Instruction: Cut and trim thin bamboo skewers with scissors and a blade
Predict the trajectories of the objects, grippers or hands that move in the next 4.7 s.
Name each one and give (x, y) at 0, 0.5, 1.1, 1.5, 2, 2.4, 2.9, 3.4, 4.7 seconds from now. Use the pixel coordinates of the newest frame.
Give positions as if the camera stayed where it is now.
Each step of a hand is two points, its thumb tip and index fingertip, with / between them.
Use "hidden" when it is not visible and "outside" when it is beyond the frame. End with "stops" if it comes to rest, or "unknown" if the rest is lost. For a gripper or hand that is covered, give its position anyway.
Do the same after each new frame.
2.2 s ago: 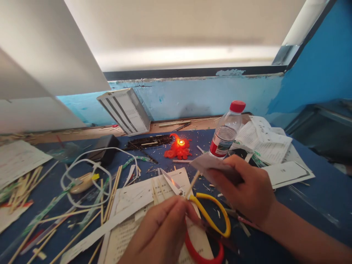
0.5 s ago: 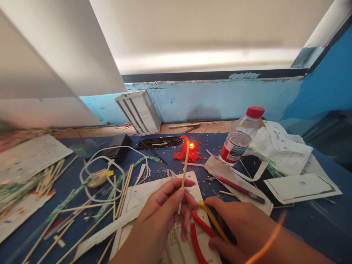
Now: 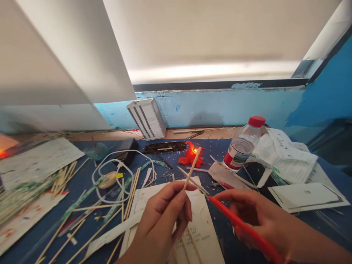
red and yellow scissors: (216, 202) (228, 187) (238, 196) (227, 202) (225, 204) (225, 206) (224, 206) (223, 208) (221, 212)
short bamboo skewer: (188, 180) (175, 173) (192, 181) (185, 189) (186, 193) (185, 194) (185, 194) (189, 191) (195, 200)
left hand: (190, 188)/(197, 190) (178, 181)/(183, 179) (185, 190)/(195, 190) (187, 192)/(189, 192) (189, 196)/(193, 191) (191, 197)/(194, 195) (193, 192)/(193, 194) (193, 190)/(197, 208) (197, 206)/(200, 230)
right hand: (221, 233)/(211, 206) outside/(224, 186) (234, 225)/(226, 193) (233, 235)/(222, 199) (233, 240)/(218, 197) (236, 246)/(219, 200) (230, 245)/(221, 202) (221, 238)/(232, 222) (218, 236)/(222, 218)

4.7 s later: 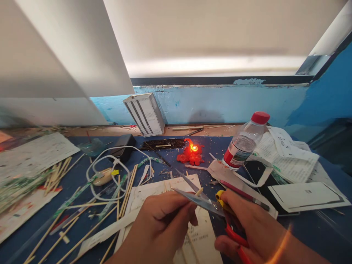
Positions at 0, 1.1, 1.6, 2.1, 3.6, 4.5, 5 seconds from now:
short bamboo skewer: (194, 199) (196, 201) (196, 200) (196, 201) (199, 203) stops
left hand: (196, 206)/(198, 232) (198, 204)/(200, 234) (199, 204)/(202, 227) (200, 199)/(202, 227) (208, 208)/(209, 227) (205, 206)/(209, 232) (208, 209)/(209, 239)
right hand: (217, 238)/(222, 219) (218, 240)/(218, 217) (219, 241)/(220, 220) (220, 235)/(221, 221) (224, 242)/(227, 229) (226, 242)/(221, 218) (223, 234)/(222, 217)

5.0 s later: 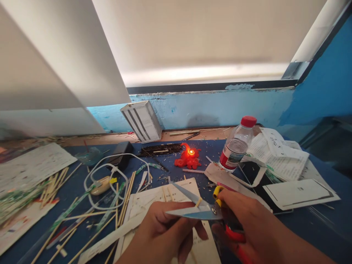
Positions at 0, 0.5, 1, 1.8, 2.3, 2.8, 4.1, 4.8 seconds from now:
red and yellow scissors: (219, 213) (216, 212) (222, 211) (233, 191) (243, 183) (230, 191) (220, 213) (220, 220)
short bamboo skewer: (195, 207) (194, 206) (197, 199) (201, 188) (217, 220) (190, 201) (182, 204) (178, 213)
right hand: (219, 234)/(218, 218) (218, 237)/(216, 219) (226, 228)/(237, 226) (214, 198)/(212, 197) (218, 193)/(223, 200) (232, 210)/(216, 205) (215, 244)/(225, 235) (215, 254)/(226, 244)

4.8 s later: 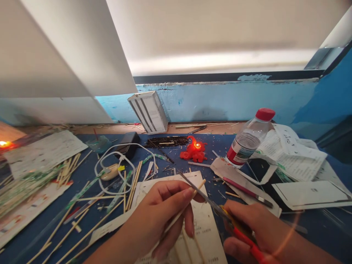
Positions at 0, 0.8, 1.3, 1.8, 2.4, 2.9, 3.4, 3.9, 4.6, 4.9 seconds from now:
red and yellow scissors: (227, 215) (226, 212) (228, 199) (227, 198) (228, 196) (227, 193) (228, 192) (233, 190) (240, 188) (240, 188)
short bamboo skewer: (185, 205) (184, 203) (189, 185) (188, 185) (190, 181) (191, 178) (191, 177) (196, 173) (202, 167) (202, 168)
thin bamboo skewer: hidden hidden (172, 242) (172, 242) (175, 246) (176, 240) (176, 232) (177, 219) hidden hidden
left hand: (194, 189)/(202, 204) (192, 186)/(200, 201) (175, 175)/(170, 185) (174, 218)/(164, 227) (173, 209)/(172, 219) (173, 206)/(171, 219) (171, 212)/(173, 215) (180, 189)/(179, 188) (178, 195)/(167, 184) (178, 195)/(166, 180)
right hand: (221, 247)/(232, 239) (219, 243)/(226, 231) (224, 219)/(230, 224) (222, 220)/(229, 224) (225, 219)/(224, 219) (226, 213)/(227, 219) (224, 216)/(230, 220) unknown

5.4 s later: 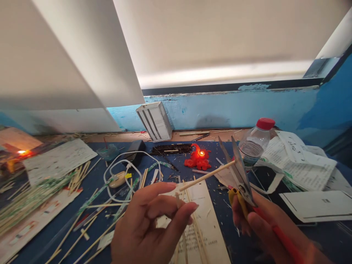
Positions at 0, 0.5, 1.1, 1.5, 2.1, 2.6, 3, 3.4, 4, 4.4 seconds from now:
red and yellow scissors: (245, 197) (242, 198) (239, 199) (239, 201) (239, 201) (238, 201) (239, 200) (238, 201) (231, 214) (233, 224)
short bamboo skewer: (207, 176) (203, 180) (200, 182) (202, 181) (204, 180) (203, 181) (203, 180) (202, 181) (195, 192) (199, 197)
left hand: (186, 203)/(173, 188) (184, 200)/(174, 189) (176, 193)/(177, 194) (178, 192)/(180, 192) (178, 194)/(180, 194) (179, 194)/(181, 193) (182, 196)/(180, 188) (188, 192)/(184, 184) (194, 199)/(204, 191) (195, 208)/(209, 196)

